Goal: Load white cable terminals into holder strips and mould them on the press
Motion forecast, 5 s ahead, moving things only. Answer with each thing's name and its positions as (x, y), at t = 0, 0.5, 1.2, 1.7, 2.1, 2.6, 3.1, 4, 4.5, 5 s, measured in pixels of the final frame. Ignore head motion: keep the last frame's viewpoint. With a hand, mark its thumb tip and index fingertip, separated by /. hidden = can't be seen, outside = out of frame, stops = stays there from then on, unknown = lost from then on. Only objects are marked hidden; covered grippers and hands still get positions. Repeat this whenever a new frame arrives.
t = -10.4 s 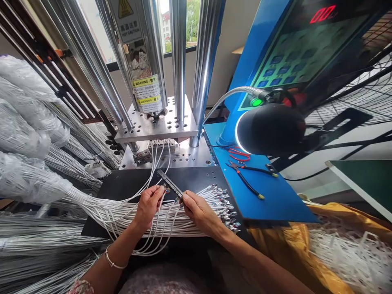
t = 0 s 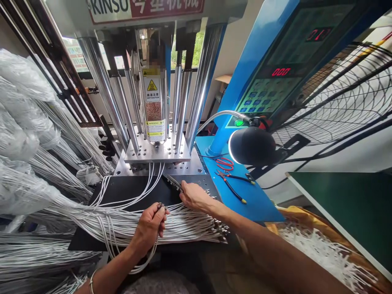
metal holder strip: (175, 185) (167, 191) (164, 191) (161, 195) (161, 194) (160, 196) (162, 195) (168, 200) (182, 211) (182, 211)
small bunch of white cables: (153, 180) (153, 180) (153, 180) (153, 180) (153, 180) (153, 180) (153, 180) (157, 174) (152, 171) (152, 180)
small bunch of white cables: (154, 230) (156, 229) (155, 229) (155, 230) (153, 229) (152, 231) (154, 230) (159, 231) (167, 226) (167, 226)
left hand: (167, 206)/(169, 213) (171, 205)/(168, 215) (166, 203)/(165, 213) (165, 202)/(164, 214) (161, 198)/(163, 208) (161, 200)/(163, 211) (157, 197)/(156, 206) (153, 189)/(151, 190) (158, 164)/(161, 171) (163, 180)/(162, 191)
right hand: (184, 193)/(186, 193) (173, 194)/(176, 206) (173, 196)/(177, 207) (172, 199)/(176, 209) (172, 199)/(179, 209) (171, 204)/(177, 213) (173, 202)/(178, 212) (179, 205)/(184, 217) unknown

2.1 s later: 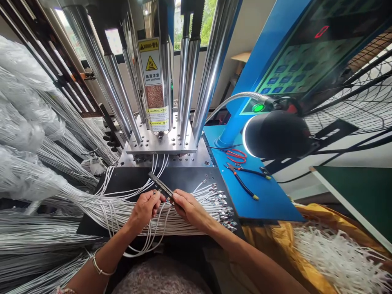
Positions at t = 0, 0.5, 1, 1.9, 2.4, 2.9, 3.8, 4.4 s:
metal holder strip: hidden hidden hidden hidden hidden (156, 145) (161, 161) (162, 172)
metal holder strip: (163, 187) (162, 188) (164, 188) (171, 192) (184, 203) stops
small bunch of white cables: (158, 168) (158, 168) (158, 168) (158, 167) (154, 163) (152, 174) (140, 224) (156, 204)
small bunch of white cables: (157, 219) (156, 220) (157, 220) (162, 220) (170, 216) stops
left hand: (161, 192)/(164, 201) (162, 194)/(164, 204) (157, 190)/(157, 199) (154, 182)/(152, 182) (159, 156)/(163, 163) (162, 173)/(162, 184) (143, 227)/(144, 238) (158, 209)/(159, 221)
right hand: (173, 193)/(180, 204) (172, 197)/(178, 207) (174, 196)/(179, 206) (181, 199)/(186, 211) unknown

